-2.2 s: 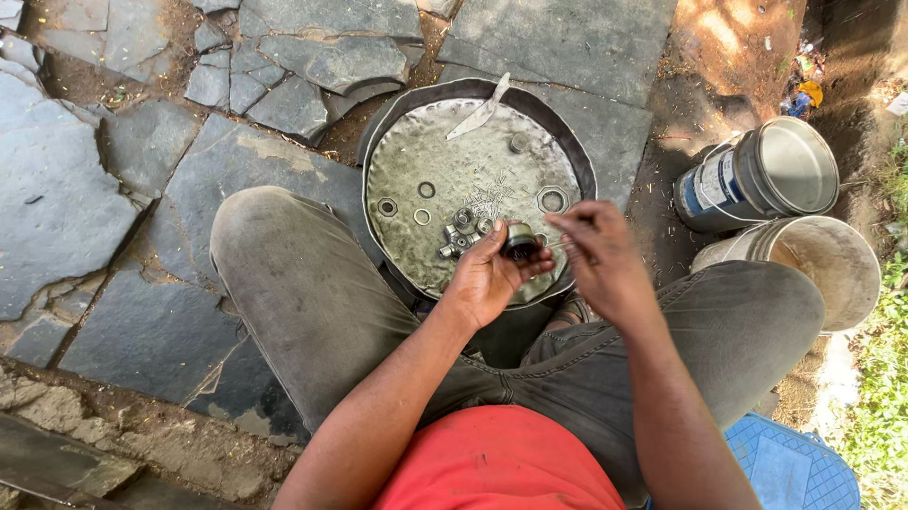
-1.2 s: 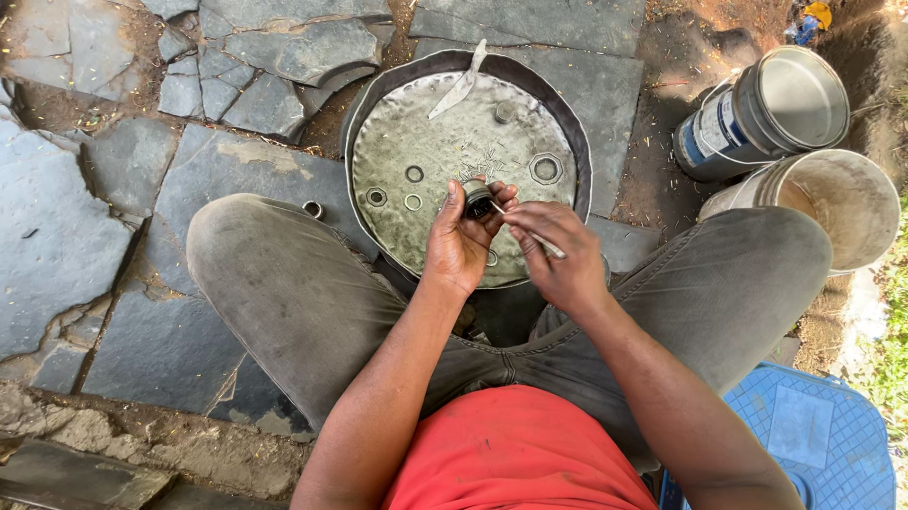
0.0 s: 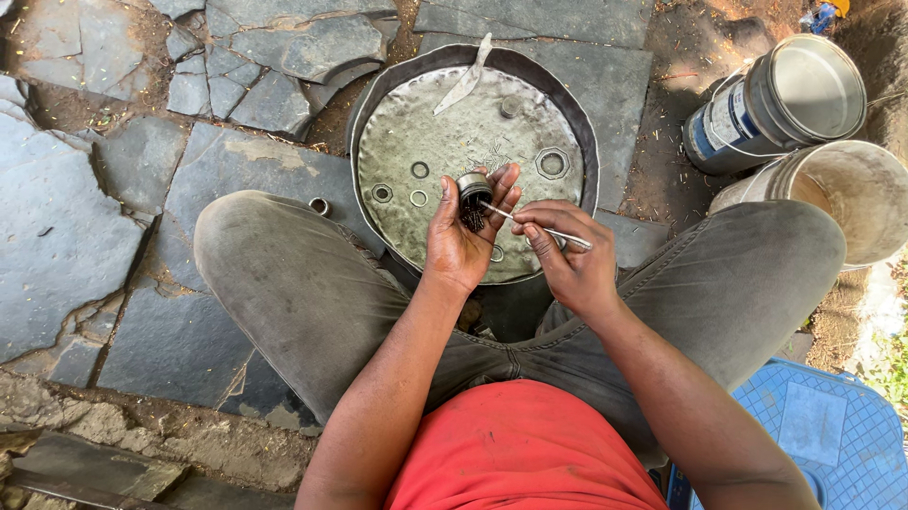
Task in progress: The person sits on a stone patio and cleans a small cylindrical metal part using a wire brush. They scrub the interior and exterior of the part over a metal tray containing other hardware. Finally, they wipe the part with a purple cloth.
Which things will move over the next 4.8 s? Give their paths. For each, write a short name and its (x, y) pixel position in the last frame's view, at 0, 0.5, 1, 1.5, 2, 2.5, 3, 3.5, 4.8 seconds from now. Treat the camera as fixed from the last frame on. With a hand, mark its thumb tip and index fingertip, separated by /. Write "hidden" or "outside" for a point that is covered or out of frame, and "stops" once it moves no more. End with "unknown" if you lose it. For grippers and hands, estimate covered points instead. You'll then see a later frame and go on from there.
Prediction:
cylindrical metal bearing cup: (474, 191) (485, 194) (476, 191) (473, 192) (471, 194) (473, 196) (481, 198) (482, 200) (487, 204)
thin metal pick tool: (535, 224) (531, 234) (522, 229) (520, 225) (503, 239) (510, 238) (536, 199) (532, 211) (537, 203)
left hand: (439, 178)/(483, 170) (451, 181)/(491, 174) (439, 180)/(486, 174) (437, 177)/(488, 175) (433, 183)/(485, 184) (436, 184)/(485, 186) (452, 185)/(491, 189) (453, 186)/(490, 188) (462, 186)/(494, 191)
right hand: (525, 226)/(520, 217) (512, 231)/(506, 216) (512, 233)/(501, 212) (507, 229)/(501, 211) (497, 246)/(484, 228) (500, 239)/(490, 226) (520, 197)/(515, 197) (509, 215)/(506, 203) (515, 207)/(513, 201)

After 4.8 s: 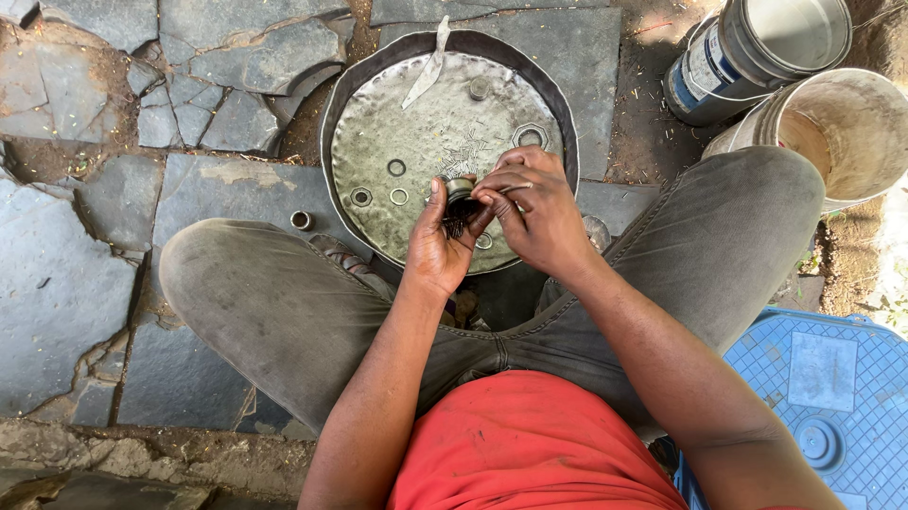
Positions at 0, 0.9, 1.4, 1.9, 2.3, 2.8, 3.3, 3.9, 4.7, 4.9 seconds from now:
cylindrical metal bearing cup: (460, 195) (454, 191) (463, 188) (459, 185) (451, 179) (449, 179) (451, 180) (456, 186) (453, 188) (446, 186)
thin metal pick tool: (504, 190) (514, 204) (508, 211) (506, 221) (505, 212) (499, 225) (502, 214) (506, 205) (506, 211) (509, 217)
left hand: (431, 182)/(465, 181) (426, 184)/(451, 170) (434, 182)/(461, 169) (426, 181)/(452, 157) (419, 180)/(456, 173) (419, 179)/(452, 171) (424, 182)/(455, 177) (424, 182)/(456, 180) (420, 186)/(453, 176) (415, 186)/(448, 180)
right hand: (482, 198)/(479, 191) (496, 203)/(490, 198) (488, 213)/(482, 199) (483, 217)/(478, 205) (487, 213)/(483, 199) (478, 223)/(474, 210) (486, 213)/(482, 199) (485, 203)/(481, 194) (484, 216)/(482, 199) (486, 222)/(482, 208)

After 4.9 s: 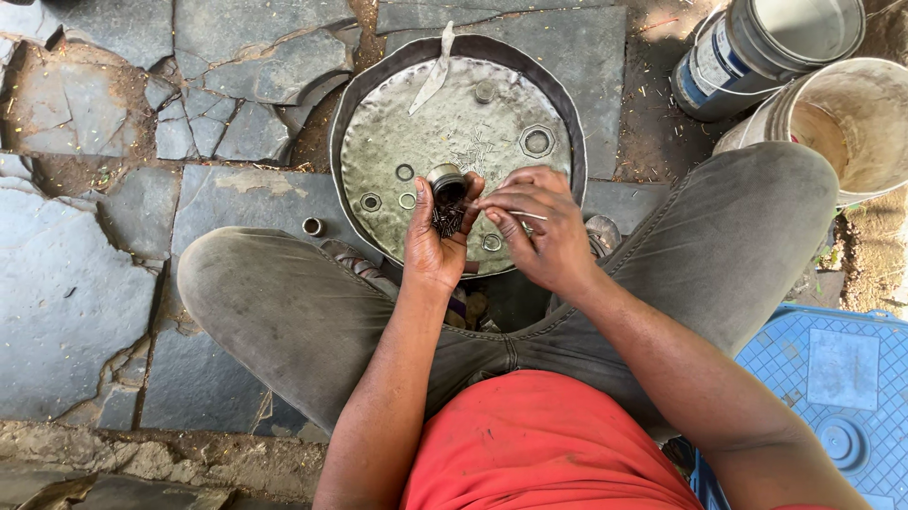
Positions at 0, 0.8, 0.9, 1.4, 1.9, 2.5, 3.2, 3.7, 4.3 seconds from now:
cylindrical metal bearing cup: (447, 183) (440, 183) (439, 182) (440, 186) (436, 180) (459, 141) outside (489, 128) (500, 178)
thin metal pick tool: (508, 211) (500, 209) (503, 206) (506, 206) (580, 145) hidden hidden hidden (519, 181)
bunch of needle rollers: (447, 220) (447, 220) (446, 221) (448, 222) (453, 221) (470, 222) (440, 161) (382, 95) (354, 74)
left hand: (416, 183)/(449, 177) (406, 184)/(449, 178) (406, 185)/(450, 176) (410, 183)/(448, 176) (411, 181)/(455, 179) (435, 186)/(464, 179) (379, 134)/(439, 120) (321, 62)/(383, 50) (298, 51)/(359, 42)
right hand: (485, 217)/(481, 203) (486, 215)/(482, 202) (490, 211)/(485, 198) (492, 211)/(491, 197) (559, 144)/(544, 150) (477, 202)/(444, 153) (487, 80)/(472, 22) (505, 167)/(500, 139) (520, 214)/(512, 190)

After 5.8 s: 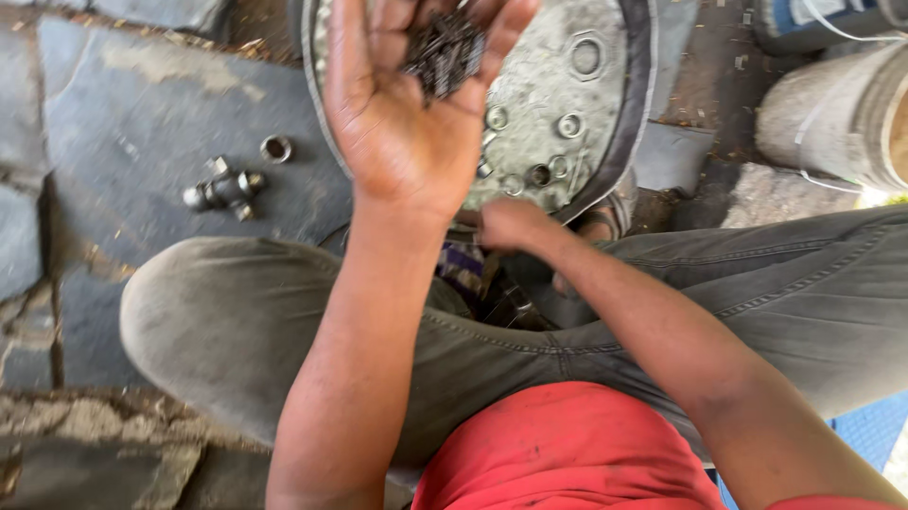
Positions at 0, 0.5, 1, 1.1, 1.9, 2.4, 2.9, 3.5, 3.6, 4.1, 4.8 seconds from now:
bunch of needle rollers: (444, 54) (403, 67) (390, 53) (409, 67) (468, 93) (468, 93) (457, 93) (488, 52) (506, 51) (540, 80) (531, 93)
purple and grey striped cloth: (463, 266) (457, 260) (534, 204) (566, 166) (619, 89) (807, 16) (644, 105) (568, 131) (544, 129) (541, 117) (540, 129)
left hand: (334, 5)/outside (288, 20)/(373, 9) outside outside (410, 23)/(484, 33) (410, 21)/(483, 31) (396, 24)/(470, 31) outside outside (504, 31)/outside (615, 57)/outside
right hand: (484, 234)/(471, 211) (474, 272)/(476, 263) (633, 185)/(632, 158) (658, 146)/(650, 115) (737, 51)/(671, 31) outside (675, 178)/(670, 71) (643, 85)/(560, 61) (613, 83)/(537, 59) (596, 80)/(526, 57) (579, 79)/(525, 54)

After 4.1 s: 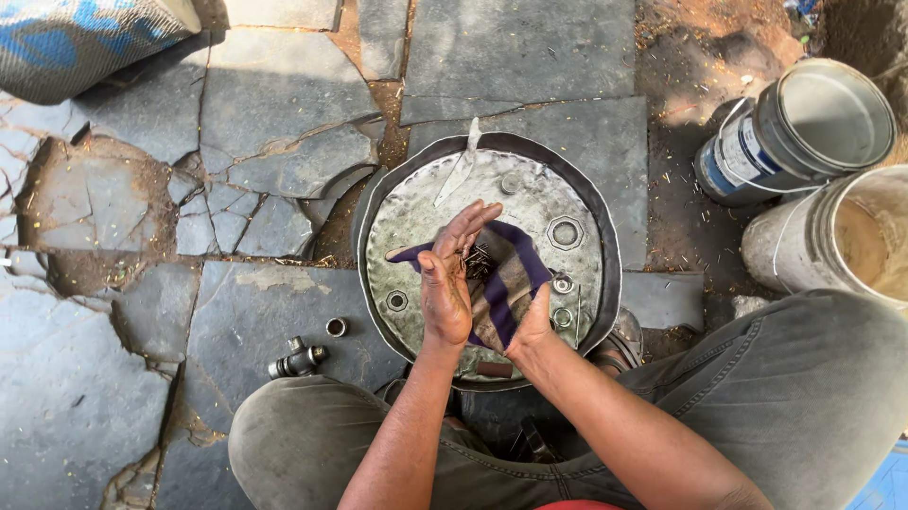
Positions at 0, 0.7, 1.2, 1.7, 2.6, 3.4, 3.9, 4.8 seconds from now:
bunch of needle rollers: (477, 264) (485, 266) (535, 266) (565, 242) hidden hidden hidden hidden
purple and grey striped cloth: (497, 280) (496, 289) (545, 280) (566, 271) (495, 303) (504, 300) (494, 293) (512, 281)
left hand: (420, 259)/(480, 203) (476, 268)/(493, 191) (331, 250)/(417, 190) (590, 372)/(588, 365) (490, 296)/(499, 262) (467, 282)/(491, 269) (459, 279)/(490, 258) (477, 260)/(469, 245)
right hand: (530, 253)/(481, 242) (516, 254)/(479, 241) (592, 241)/(539, 226) (653, 245)/(583, 217) (514, 315)/(507, 281) (500, 344)/(493, 311) (491, 325)/(484, 299) (552, 339)/(538, 310)

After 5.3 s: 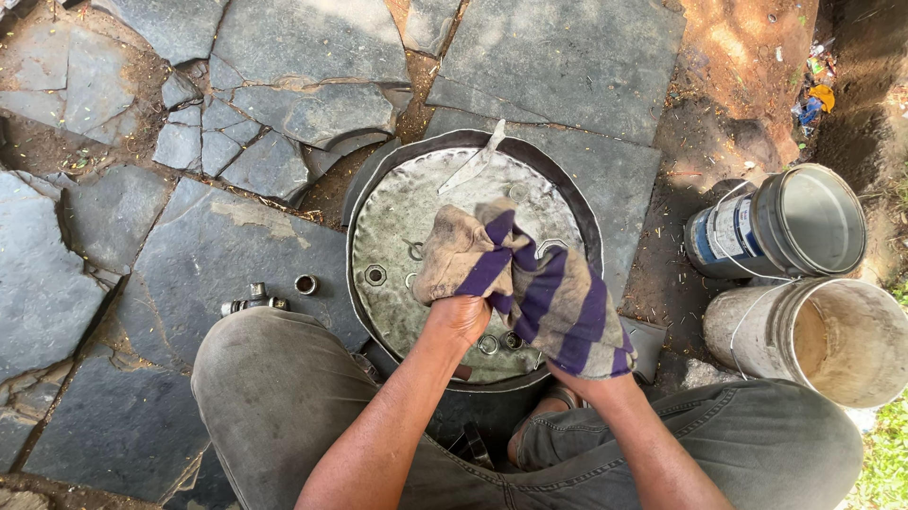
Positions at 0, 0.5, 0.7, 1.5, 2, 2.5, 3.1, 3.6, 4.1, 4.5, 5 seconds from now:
bunch of needle rollers: hidden hidden hidden (520, 276) hidden hidden hidden (537, 282) (546, 291) (541, 292) (537, 297)
purple and grey striped cloth: (522, 288) (514, 291) (496, 269) (516, 286) (507, 290) (516, 288) (518, 290) (526, 281) (534, 291) (536, 298) (530, 298)
left hand: (496, 266)/(490, 244) (487, 255)/(483, 237) (469, 242)/(476, 227) (487, 264)/(511, 248) (497, 278)/(523, 265) (501, 278)/(528, 268) (503, 267)/(533, 257) (493, 255)/(526, 242) (514, 266)/(543, 250) (514, 262)/(545, 256) (508, 275)/(523, 269)
right hand: (547, 341)/(543, 305) (523, 342)/(524, 303) (509, 359)/(520, 326) (573, 286)/(575, 273) (538, 298)/(549, 277) (525, 314)/(533, 295) (540, 296)/(542, 281) (566, 297)/(559, 277) (560, 301)/(553, 278) (553, 293)/(553, 295) (564, 291)/(562, 280)

